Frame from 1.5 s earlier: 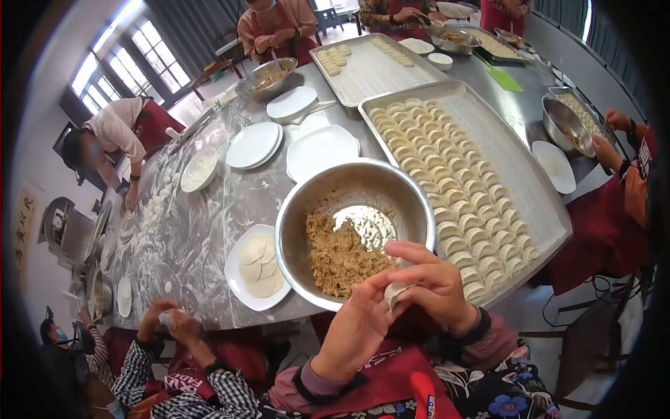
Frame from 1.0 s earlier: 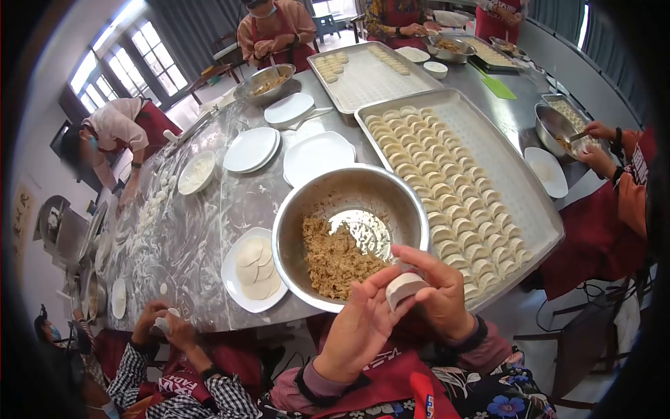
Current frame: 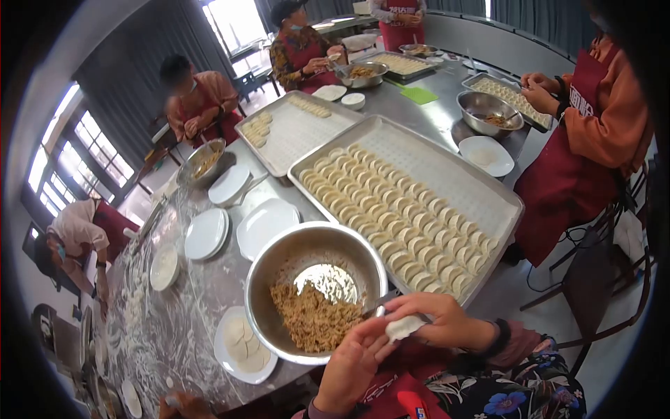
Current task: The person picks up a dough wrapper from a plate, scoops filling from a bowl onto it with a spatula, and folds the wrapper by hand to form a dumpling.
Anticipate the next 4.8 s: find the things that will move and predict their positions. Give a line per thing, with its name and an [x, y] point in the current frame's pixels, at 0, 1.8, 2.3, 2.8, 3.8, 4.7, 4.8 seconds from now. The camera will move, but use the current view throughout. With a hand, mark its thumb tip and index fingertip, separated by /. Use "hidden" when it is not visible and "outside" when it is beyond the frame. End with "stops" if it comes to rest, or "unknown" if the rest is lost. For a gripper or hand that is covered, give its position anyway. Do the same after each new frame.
folded dumpling: [404, 327] hidden hidden [346, 144] stops

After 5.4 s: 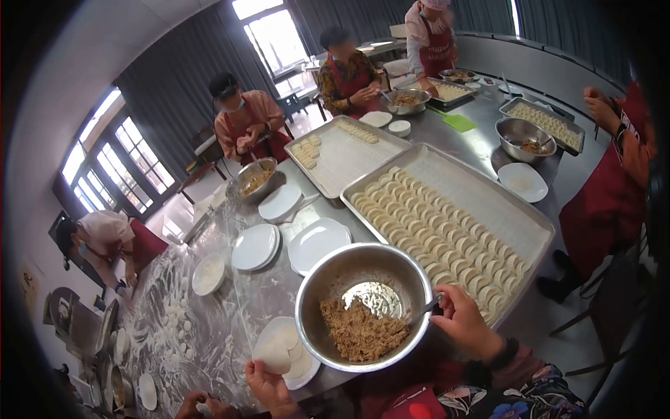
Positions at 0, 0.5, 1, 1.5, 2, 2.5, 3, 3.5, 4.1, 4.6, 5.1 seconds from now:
round dough wrapper: [272, 358] [259, 376] [292, 374] [324, 365] [324, 365] [322, 370] [354, 344] [352, 347] [342, 349] [348, 352] [358, 357]
flat metal spatula: [424, 309] [419, 312] [396, 330] [363, 285] [370, 297] [381, 305] [384, 325] [380, 359] [367, 353] [382, 339] [387, 345]
left hand: [256, 360]/[254, 359] [252, 382]/[252, 369] [281, 378]/[280, 366] [317, 369]/[312, 353] [317, 369]/[313, 353] [303, 376]/[310, 358] [320, 355]/[341, 332] [310, 358]/[340, 333] [302, 360]/[329, 338] [307, 363]/[336, 339] [316, 366]/[346, 342]
right hand: [434, 320]/[437, 294] [423, 301]/[426, 286] [394, 336]/[397, 331] [371, 283]/[369, 282] [378, 282]/[375, 287] [391, 286]/[386, 292] [418, 309]/[404, 311] [409, 380]/[394, 378] [395, 373]/[383, 370] [419, 320]/[406, 321] [425, 328]/[412, 328]

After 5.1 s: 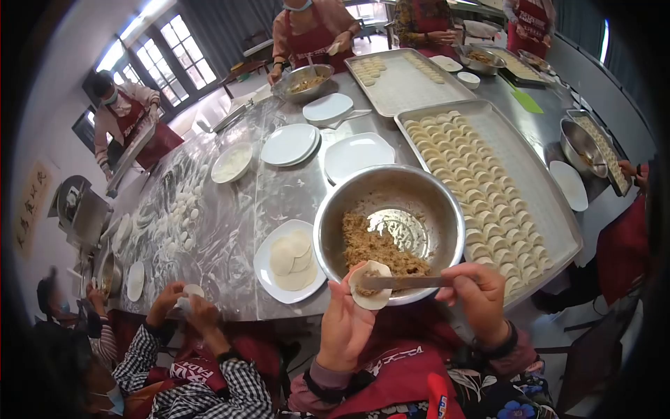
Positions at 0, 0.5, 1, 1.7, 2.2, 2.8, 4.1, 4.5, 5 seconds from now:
round dough wrapper: [371, 285] [345, 283] [367, 280] [377, 276] [384, 281] [386, 273] [391, 278] [365, 284] [396, 295]
flat metal spatula: [408, 282] [447, 264] [409, 279] [415, 275] [415, 274] [425, 277] [438, 267] [429, 273] hidden
left hand: [328, 281]/[366, 264] [295, 288]/[333, 260] [318, 283]/[361, 259] [326, 283]/[372, 257] [351, 276]/[380, 264] [344, 276]/[380, 256] [348, 279]/[383, 261] [318, 285]/[353, 266] [358, 288]/[392, 276]
right hand: [461, 273]/[447, 269] [494, 274]/[483, 265] [463, 274]/[449, 270] [460, 267]/[447, 264] [463, 261]/[449, 260] [469, 263]/[456, 264] [480, 253]/[467, 253] [438, 289]/[435, 287] [427, 310]/[426, 298]

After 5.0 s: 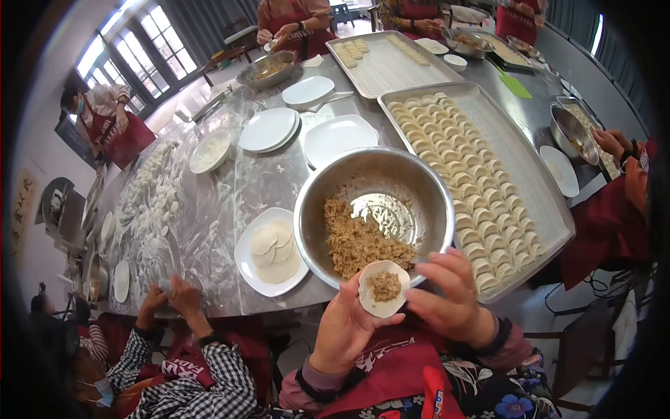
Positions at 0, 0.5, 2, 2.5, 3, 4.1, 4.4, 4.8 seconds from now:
round dough wrapper: [383, 288] [387, 285] [391, 289] [392, 291] [392, 292] [395, 298] [391, 292] [396, 293]
left hand: [342, 282]/[378, 267] [389, 309]/[385, 268] [397, 303]/[388, 275] [395, 303]/[395, 281] [389, 298]/[388, 274] [397, 310]/[395, 280] [388, 301]/[383, 271] [399, 306]/[400, 280]
right hand: [417, 304]/[416, 291] [401, 292]/[403, 286] [408, 294]/[415, 283] [411, 294]/[412, 282] [408, 300]/[412, 289] stops

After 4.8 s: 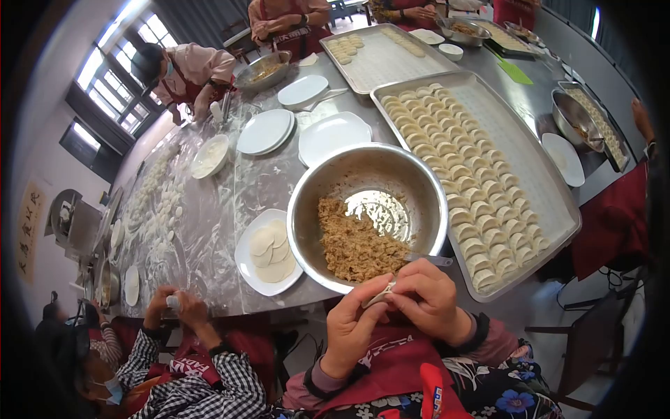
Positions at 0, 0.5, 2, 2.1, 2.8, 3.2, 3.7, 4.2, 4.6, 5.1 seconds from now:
round dough wrapper: [381, 293] [367, 289] [373, 291] [374, 290] [380, 288] [376, 284] [383, 298] [397, 299] [399, 287] [404, 285]
left hand: [385, 306]/[385, 280] [367, 296]/[360, 265] [371, 295]/[367, 266] [370, 294]/[364, 265] [378, 298]/[376, 269] [379, 301]/[368, 264] [378, 307]/[359, 265] [398, 299]/[399, 276] [404, 295]/[399, 273] [412, 293]/[404, 258]
right hand: [391, 297]/[395, 289] [380, 295]/[386, 283] [382, 292]/[382, 280] [383, 291]/[382, 281] [383, 289]/[384, 279] [379, 288]/[381, 280] [375, 306]/[360, 290] [394, 293]/[388, 285] [402, 289]/[397, 282] [413, 283]/[409, 271]

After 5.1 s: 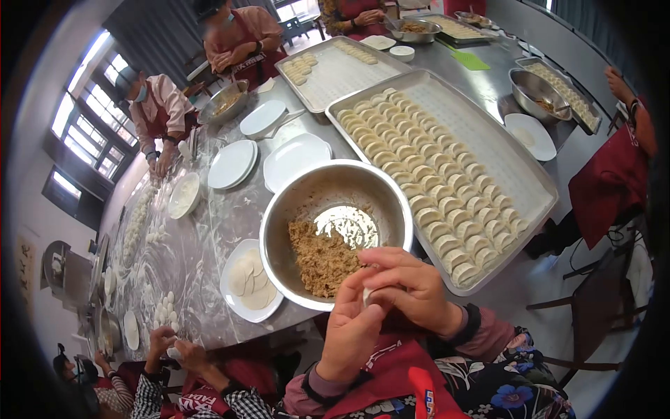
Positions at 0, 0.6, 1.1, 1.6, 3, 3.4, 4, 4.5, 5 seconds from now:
round dough wrapper: [368, 295] [382, 292] [377, 296] [365, 298] [367, 309] [375, 307] [387, 302] [399, 297] [508, 204]
left hand: [377, 303]/[366, 270] [341, 301]/[367, 273] [328, 298]/[367, 277] [321, 299]/[360, 277] [334, 295]/[381, 280] [347, 293]/[395, 284] [350, 289]/[398, 280] [349, 286]/[392, 261] [317, 295]/[354, 265]
right hand: [377, 292]/[370, 282] [385, 290]/[378, 269] [385, 302]/[375, 264] [366, 295]/[361, 272] [375, 311]/[367, 308] [379, 316]/[381, 314] [384, 321]/[377, 311] [399, 303]/[390, 280] [512, 209]/[504, 190]

